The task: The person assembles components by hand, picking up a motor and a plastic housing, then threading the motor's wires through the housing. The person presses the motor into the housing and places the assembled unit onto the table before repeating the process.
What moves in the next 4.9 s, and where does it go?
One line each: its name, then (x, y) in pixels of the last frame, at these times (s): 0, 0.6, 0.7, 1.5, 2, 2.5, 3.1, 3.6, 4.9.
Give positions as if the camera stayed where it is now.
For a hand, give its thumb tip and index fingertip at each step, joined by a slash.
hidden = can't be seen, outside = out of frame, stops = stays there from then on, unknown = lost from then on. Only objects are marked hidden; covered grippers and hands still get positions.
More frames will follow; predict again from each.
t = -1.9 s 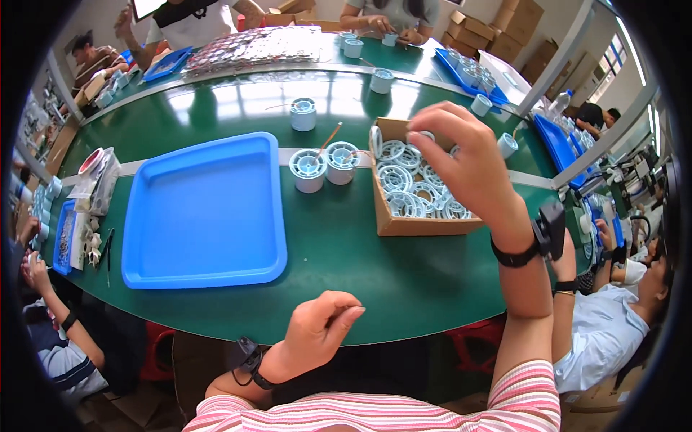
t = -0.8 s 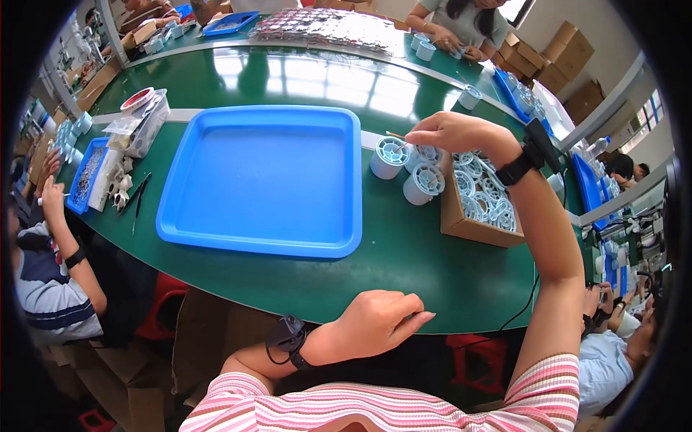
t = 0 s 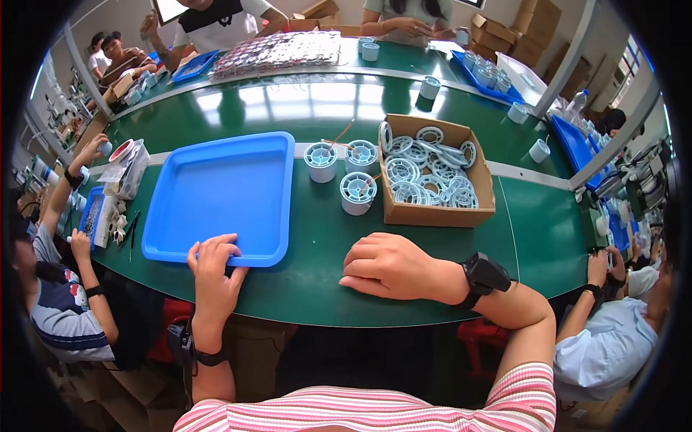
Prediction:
left hand: (250, 266)/(235, 256) (241, 141)/(227, 124) (241, 112)/(230, 101) (230, 66)/(229, 66) (246, 52)/(244, 53) (276, 54)/(256, 62) (255, 68)/(249, 70) (239, 63)/(239, 69) (337, 238)/(331, 239)
right hand: (348, 284)/(354, 276) (360, 289)/(364, 284) (363, 290)/(367, 286) (367, 306)/(366, 298) (367, 304)/(363, 296) (367, 305)/(363, 297) (348, 307)/(346, 300) (342, 294)/(354, 295) (375, 255)/(378, 249)

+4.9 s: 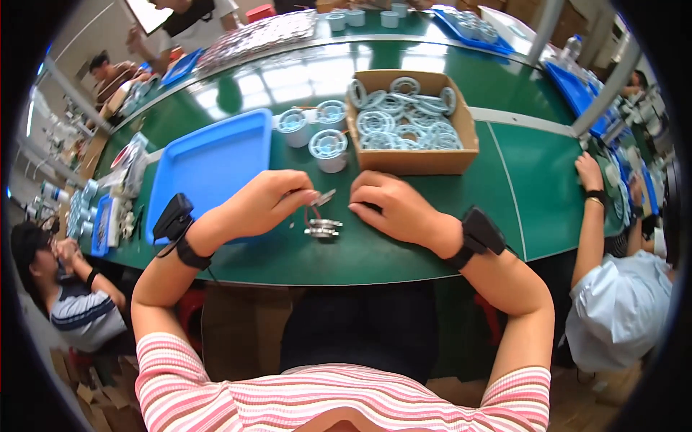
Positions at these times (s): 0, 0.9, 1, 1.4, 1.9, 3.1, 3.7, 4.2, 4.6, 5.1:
light blue plastic housing: (329, 150) (329, 150) (329, 150) (334, 163) (370, 257) (376, 262) (369, 253) stops
round spoked motor with wires: (322, 225) (322, 225) (322, 225) (322, 225) (322, 225) (322, 225) (339, 183) (374, 252) (377, 229) (389, 250)
round spoked motor with wires: (324, 198) (296, 196) stops
left hand: (311, 195)/(307, 198) (338, 147)/(328, 137) (337, 146)/(326, 137) (332, 143)/(324, 150) (356, 229)/(344, 234) (301, 198)/(296, 196) (320, 185)/(320, 184) (352, 252)/(365, 248) (355, 232)/(369, 225) (361, 234)/(365, 232)
right hand: (355, 210)/(357, 204) (358, 207)/(359, 203) (358, 207)/(359, 202) (371, 207)/(368, 196) (354, 277)/(363, 226) (363, 272)/(357, 244) (355, 225)/(344, 189) (371, 267)/(375, 228) (377, 257)/(383, 220) (393, 273)/(389, 248)

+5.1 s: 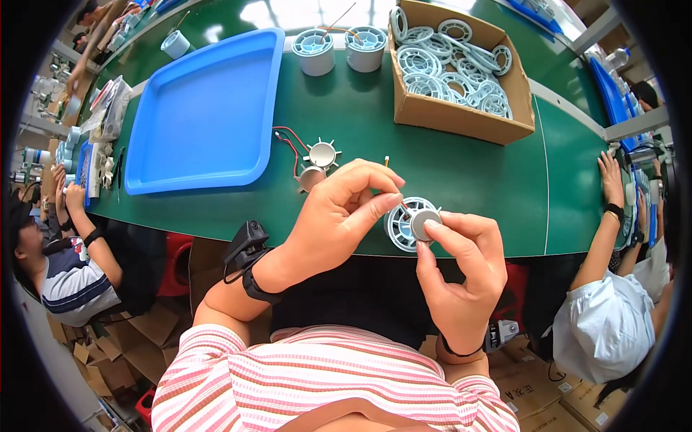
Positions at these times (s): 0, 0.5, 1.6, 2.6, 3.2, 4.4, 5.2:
light blue plastic housing: (408, 224) (413, 222) (494, 189) (547, 175) hidden hidden hidden
light blue plastic housing: (314, 52) (314, 52) (314, 52) (335, 91) (375, 116) (407, 210) (411, 220)
round spoked motor with wires: (425, 225) (420, 225) (503, 188) (549, 168) hidden hidden hidden
round spoked motor with wires: (313, 179) (313, 179) (313, 179) (313, 179) (313, 179) hidden (421, 196)
left hand: (393, 198)/(397, 196) (389, 220)/(381, 220) (367, 242)/(367, 222) (341, 59)/(334, 67) (365, 95)/(359, 101) (334, 168)/(320, 150) (386, 202)/(389, 188)
right hand: (423, 249)/(428, 225) (425, 248)/(423, 224) (481, 198)/(511, 165) (553, 187)/(566, 175) (437, 221)/(456, 199) (390, 210)/(393, 194) (420, 214)/(432, 170)

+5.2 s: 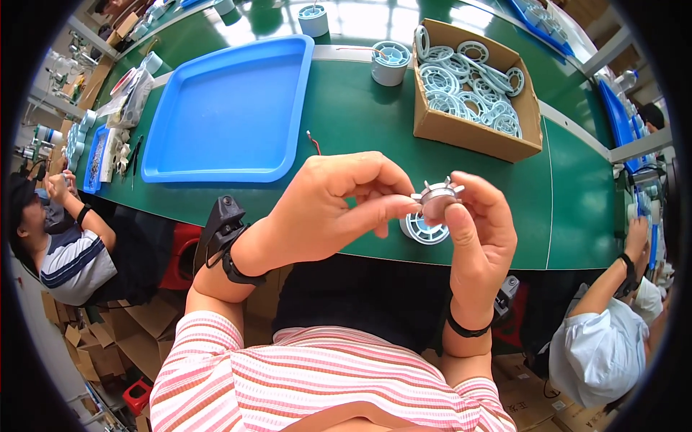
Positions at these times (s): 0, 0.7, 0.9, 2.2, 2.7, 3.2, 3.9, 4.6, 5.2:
light blue plastic housing: (424, 226) (424, 226) (424, 226) (426, 223) (429, 223) (430, 224) (432, 224) (436, 233) (545, 192)
round spoked motor with wires: (438, 201) (451, 221) (454, 215) (429, 221) (432, 222) (432, 224) (435, 223) (431, 252) (552, 189)
left hand: (404, 207)/(406, 194) (418, 219)/(428, 210) (416, 210)/(421, 204) (400, 215)/(399, 212) (397, 215)/(403, 207) (399, 214)/(407, 208) (405, 204)/(406, 206) (402, 238)/(405, 226) (386, 67)/(395, 39)
right hand: (434, 220)/(448, 180) (434, 250)/(459, 215) (437, 245)/(456, 217) (436, 254)/(432, 223) (413, 247)/(432, 219) (411, 248)/(432, 220) (412, 247)/(432, 220) (420, 256)/(418, 254) (545, 198)/(563, 186)

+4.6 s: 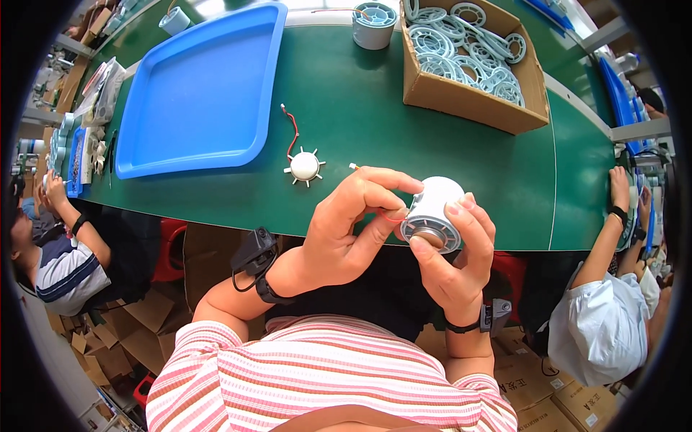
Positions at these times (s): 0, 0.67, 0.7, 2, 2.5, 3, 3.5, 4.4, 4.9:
light blue plastic housing: (435, 214) (549, 168) (549, 167) hidden hidden hidden hidden hidden hidden
light blue plastic housing: (373, 26) (365, 24) (360, 25) (392, 200) (389, 198) (410, 194) (424, 214) stops
round spoked motor with wires: (429, 235) (553, 164) (554, 163) hidden hidden hidden hidden hidden hidden
round spoked motor with wires: (304, 166) (304, 166) (304, 166) (304, 166) (304, 166) (306, 175) (376, 202) (442, 221) (443, 200)
left hand: (395, 220)/(398, 206) (372, 29)/(382, 0) (365, 35)/(377, 4) (337, 197)/(337, 196) (335, 196)/(341, 185) (293, 186)/(315, 155) (361, 199)/(372, 128) (400, 220)/(419, 211) (400, 192)/(416, 183)
right hand: (416, 236)/(414, 236) (549, 174)/(568, 163) (546, 174)/(564, 163) (368, 214)/(377, 194) (362, 213)/(385, 214) (371, 204)/(388, 176) (384, 209)/(399, 164) (436, 247)/(445, 222) (438, 223)/(449, 193)

